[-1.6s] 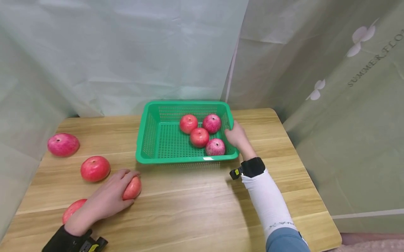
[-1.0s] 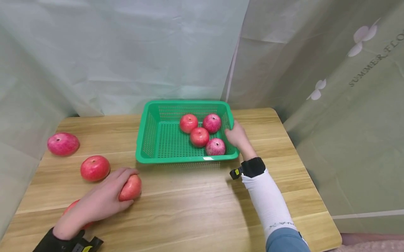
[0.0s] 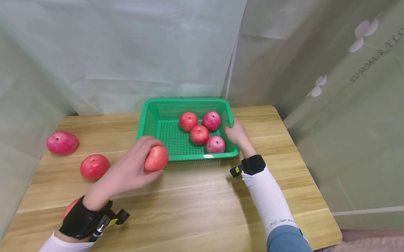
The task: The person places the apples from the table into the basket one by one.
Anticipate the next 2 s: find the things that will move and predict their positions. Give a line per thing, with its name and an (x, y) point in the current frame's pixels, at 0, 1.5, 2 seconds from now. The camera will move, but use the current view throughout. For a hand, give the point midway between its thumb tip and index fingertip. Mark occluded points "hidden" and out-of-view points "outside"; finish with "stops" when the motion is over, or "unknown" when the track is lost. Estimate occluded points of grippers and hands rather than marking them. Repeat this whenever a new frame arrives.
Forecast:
orange-red apple: (155, 157) (185, 141) (189, 144)
left hand: (156, 160) (184, 142) (187, 143)

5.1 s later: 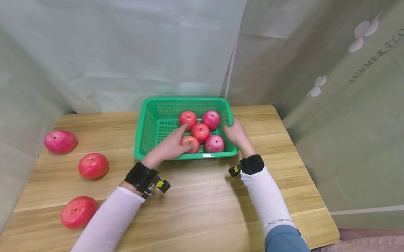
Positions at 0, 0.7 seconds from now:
left hand: (185, 134) (173, 131)

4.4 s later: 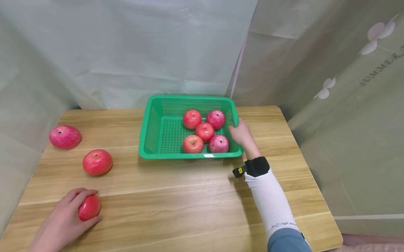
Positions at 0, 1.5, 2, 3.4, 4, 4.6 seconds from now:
red apple: (86, 206) (87, 207) (92, 202) (138, 148) (158, 138) (170, 132)
left hand: (91, 206) (91, 207) (96, 202) (143, 150) (160, 140) (171, 134)

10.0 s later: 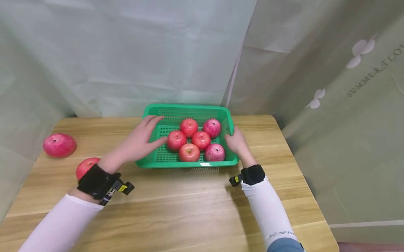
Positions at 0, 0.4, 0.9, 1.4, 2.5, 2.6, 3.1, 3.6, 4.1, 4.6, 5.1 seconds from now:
left hand: (157, 128) (105, 153) (97, 169) (94, 167) (94, 169) (94, 170) (93, 170) (94, 168) (93, 168) (91, 170) (88, 170)

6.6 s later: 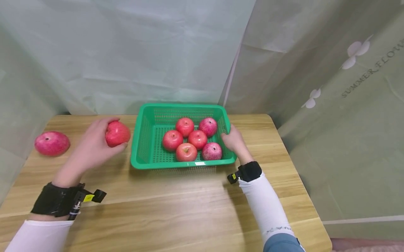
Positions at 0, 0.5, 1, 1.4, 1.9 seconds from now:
red apple: (117, 134) (138, 125) (151, 120) (157, 120) (163, 121)
left hand: (114, 133) (134, 125) (148, 122) (154, 121) (158, 123)

